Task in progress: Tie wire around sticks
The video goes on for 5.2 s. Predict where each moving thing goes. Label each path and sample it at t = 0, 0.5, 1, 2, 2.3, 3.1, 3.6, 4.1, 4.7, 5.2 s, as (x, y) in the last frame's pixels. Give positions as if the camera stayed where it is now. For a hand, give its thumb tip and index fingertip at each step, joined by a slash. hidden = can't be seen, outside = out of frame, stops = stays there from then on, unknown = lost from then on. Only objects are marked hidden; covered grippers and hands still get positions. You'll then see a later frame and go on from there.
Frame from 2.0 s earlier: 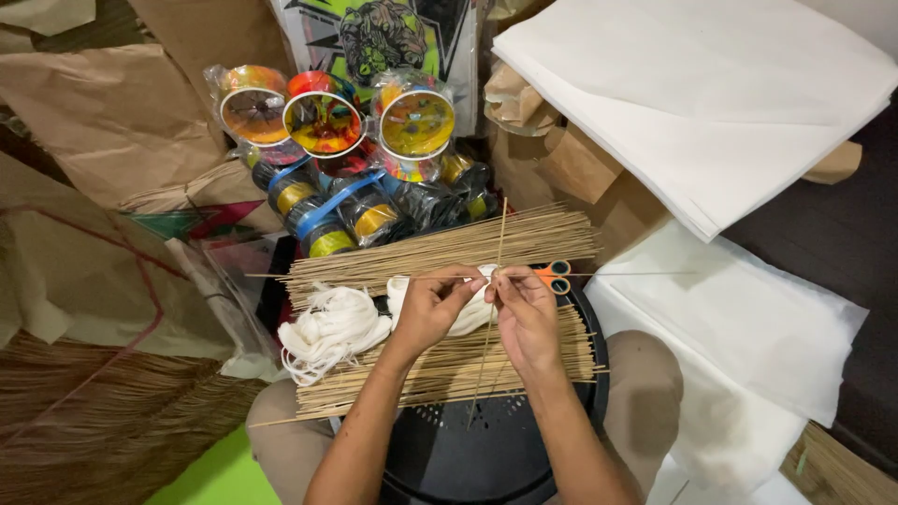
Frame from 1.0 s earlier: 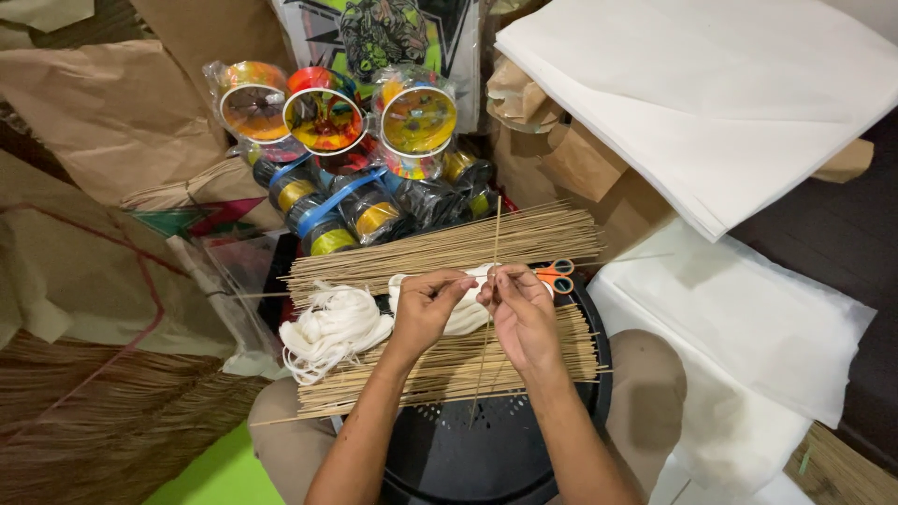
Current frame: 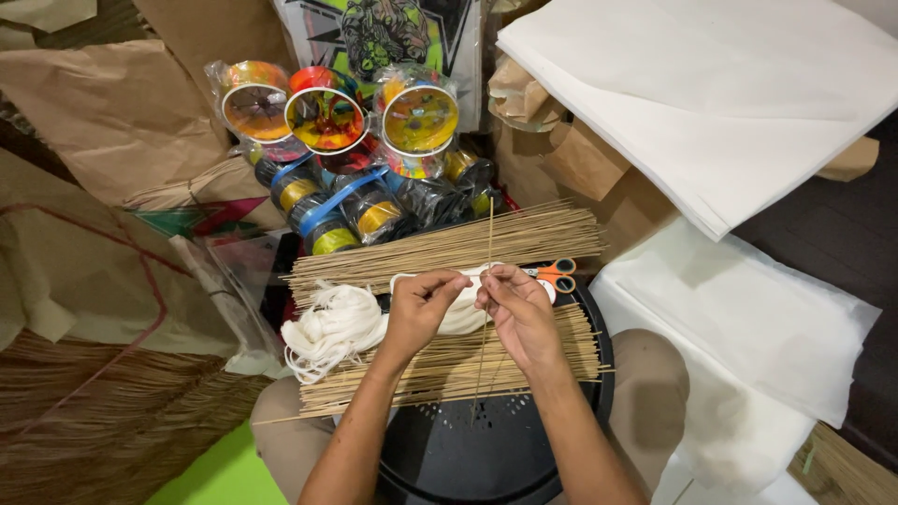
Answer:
crossed thin bamboo sticks: (490, 275) (496, 276) (487, 283) (467, 301) (470, 310) (518, 285) (544, 271) (558, 260) (535, 239) (538, 231)
left hand: (468, 277)/(472, 282) (466, 287)/(475, 293) (465, 296)/(471, 297) (483, 262)/(470, 250) (475, 240)/(475, 233) (362, 218)/(367, 215) (370, 256)/(374, 248) (349, 234)/(353, 228) (303, 253)/(298, 216) (299, 208)/(333, 199)
right hand: (491, 282)/(490, 273) (496, 280)/(498, 272) (488, 276)/(490, 270) (467, 307)/(470, 299) (467, 317)/(473, 309) (518, 293)/(525, 287) (539, 279)/(546, 272) (561, 265)/(567, 257) (534, 247)/(539, 238) (541, 236)/(545, 228)

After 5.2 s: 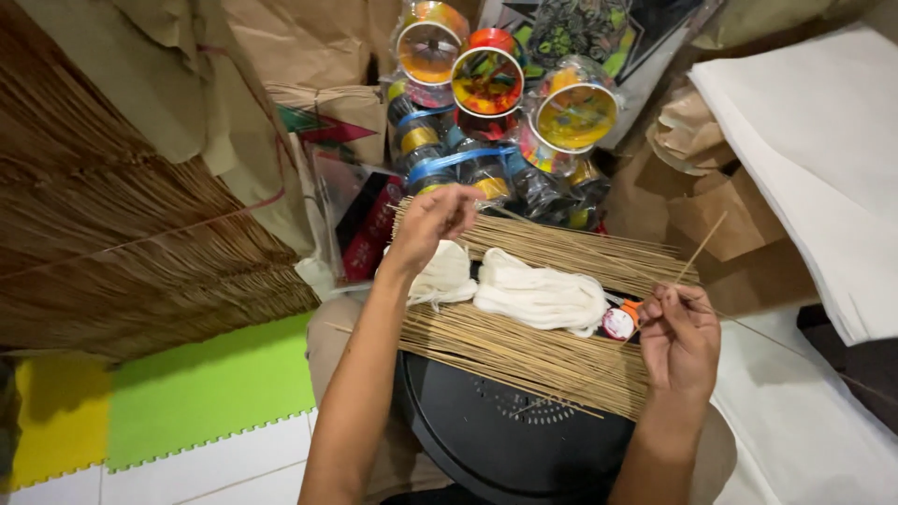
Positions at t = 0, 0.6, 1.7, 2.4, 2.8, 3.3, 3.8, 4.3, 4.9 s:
crossed thin bamboo sticks: (666, 290) (701, 290) (630, 303) (622, 297) (588, 295) (587, 290) (580, 291) (590, 288) (567, 291)
left hand: (451, 188)/(481, 190) (418, 216)/(421, 211) (600, 301)/(623, 259) (610, 295)/(613, 301) (590, 299)/(596, 312) (563, 301)/(574, 318) (549, 302)/(558, 324) (569, 331)/(575, 343) (591, 279)/(583, 285)
right hand: (667, 296)/(676, 290) (696, 298)/(707, 301) (629, 305)/(636, 299) (613, 303)/(622, 295) (587, 296)/(590, 287) (587, 294)/(589, 286) (579, 297)/(581, 285) (589, 291)/(594, 279) (561, 294)/(567, 284)

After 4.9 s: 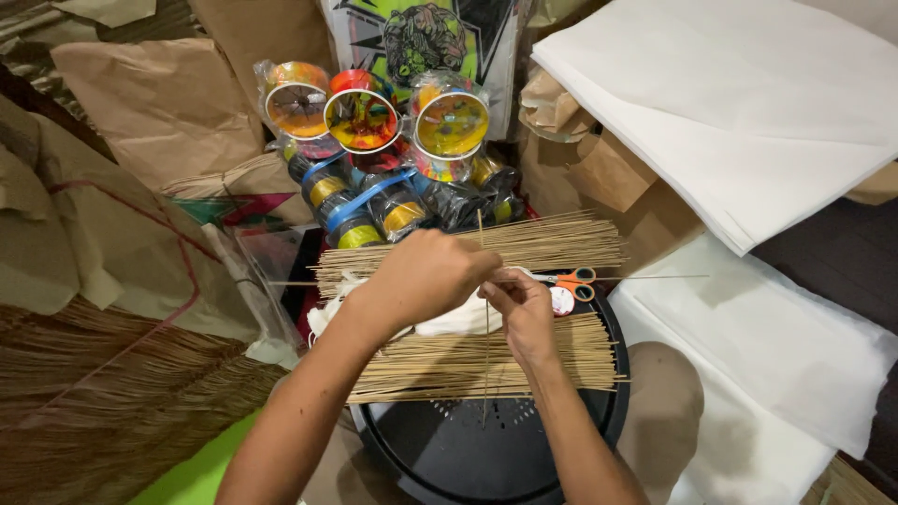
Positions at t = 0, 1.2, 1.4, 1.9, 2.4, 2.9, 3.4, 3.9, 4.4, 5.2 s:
crossed thin bamboo sticks: (487, 282) (518, 306) (531, 304) (589, 291) (609, 280) (617, 272) (592, 276) (579, 282) (587, 284) (522, 313)
thin tying thread: hidden (490, 264) (472, 263) hidden hidden hidden hidden hidden hidden hidden
left hand: (482, 269)/(480, 276) (478, 257)/(480, 255) (445, 253)/(447, 252) (357, 231)/(361, 224) (318, 221)/(318, 209) (315, 226)/(323, 215) (401, 283)/(402, 273) (373, 242)/(358, 203) (361, 243)/(341, 218) (510, 314)/(520, 294)
right hand: (482, 286)/(486, 275) (514, 315)/(520, 305) (527, 313)/(533, 302) (583, 301)/(589, 291) (602, 289)/(611, 277) (612, 280)/(620, 268) (590, 283)/(600, 271) (577, 291)/(583, 279) (582, 293)/(588, 281) (524, 320)/(523, 308)

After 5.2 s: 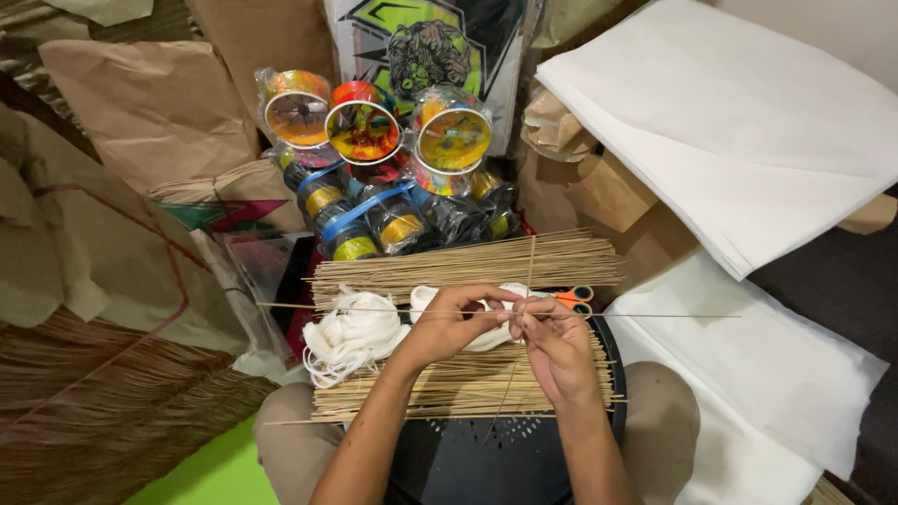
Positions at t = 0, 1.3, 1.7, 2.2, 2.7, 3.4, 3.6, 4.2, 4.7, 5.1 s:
crossed thin bamboo sticks: (523, 314) (510, 315) (503, 321) (500, 327) (497, 332) (496, 360) (498, 369) (498, 373) (497, 368) (496, 358)
left hand: (513, 315)/(522, 295) (495, 337)/(494, 297) (492, 326)/(492, 318) (490, 328)/(490, 324) (488, 335)/(486, 331) (486, 365)/(485, 360) (486, 372)/(486, 371) (489, 376)/(484, 375) (493, 368)/(484, 368) (493, 365)/(483, 363)
right hand: (524, 322)/(523, 310) (509, 322)/(510, 314) (502, 329)/(504, 319) (496, 336)/(500, 322) (492, 343)/(498, 327) (490, 372)/(501, 359) (493, 380)/(506, 368) (493, 384)/(506, 373) (491, 379)/(502, 366) (491, 371)/(502, 360)

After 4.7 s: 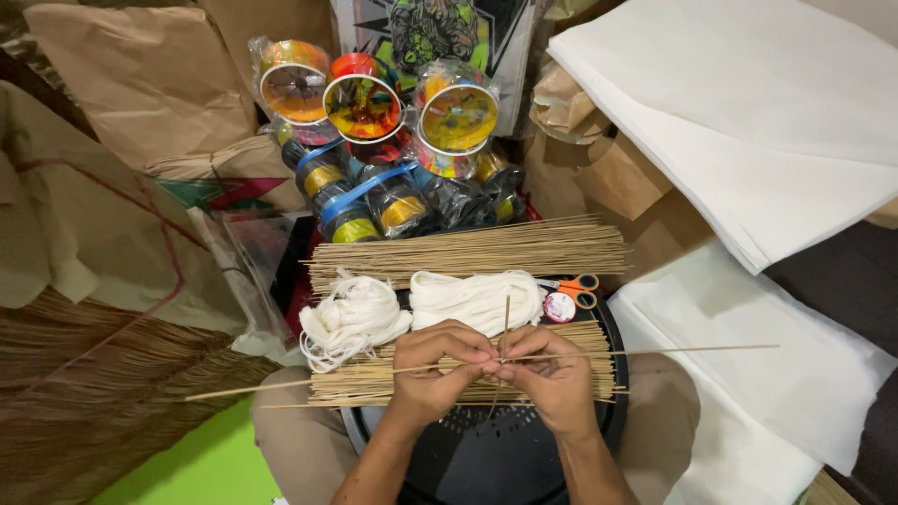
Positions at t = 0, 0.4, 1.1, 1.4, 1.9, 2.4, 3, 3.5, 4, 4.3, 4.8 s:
crossed thin bamboo sticks: (502, 361) (502, 350) (502, 354) (503, 356) (503, 349) (502, 347) (506, 342) (506, 341) (503, 338) stops
left hand: (498, 362)/(489, 362) (499, 358)/(488, 355) (489, 365)/(493, 358) (485, 370)/(499, 360) (498, 350)/(493, 352) (491, 346)/(496, 349) (492, 350)/(499, 343) (487, 345)/(496, 351) (492, 346)/(495, 340) (495, 347)/(496, 332) (488, 339)/(489, 336)
right hand: (496, 371)/(508, 358) (495, 362)/(507, 351) (499, 363)/(505, 352) (498, 367)/(504, 354) (498, 360)/(508, 349) (499, 356)/(505, 346) (502, 350)/(503, 335) (502, 350)/(505, 338) (501, 345)/(503, 336) (502, 344)/(500, 337) (502, 341)/(501, 329)

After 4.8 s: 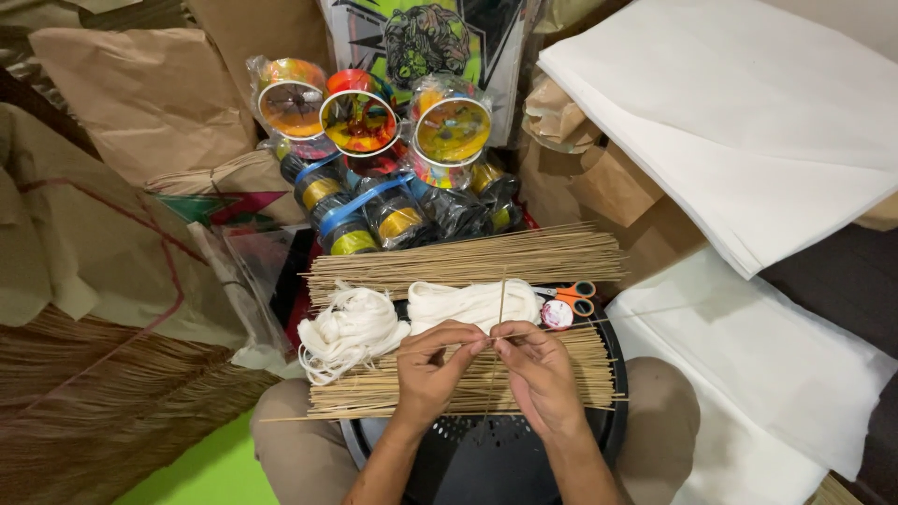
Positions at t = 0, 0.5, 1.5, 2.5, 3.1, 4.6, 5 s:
left hand: (484, 343)/(484, 341) (485, 345)/(483, 341) (495, 349)/(495, 349) (492, 353)/(489, 352) (492, 356)/(483, 355) (483, 331)/(486, 334) (495, 305)/(484, 297)
right hand: (498, 346)/(497, 333) (498, 348)/(498, 336) (502, 352)/(501, 341) (497, 362)/(498, 350) (496, 359)/(497, 348) (486, 328)/(487, 319) (483, 340)/(480, 336)

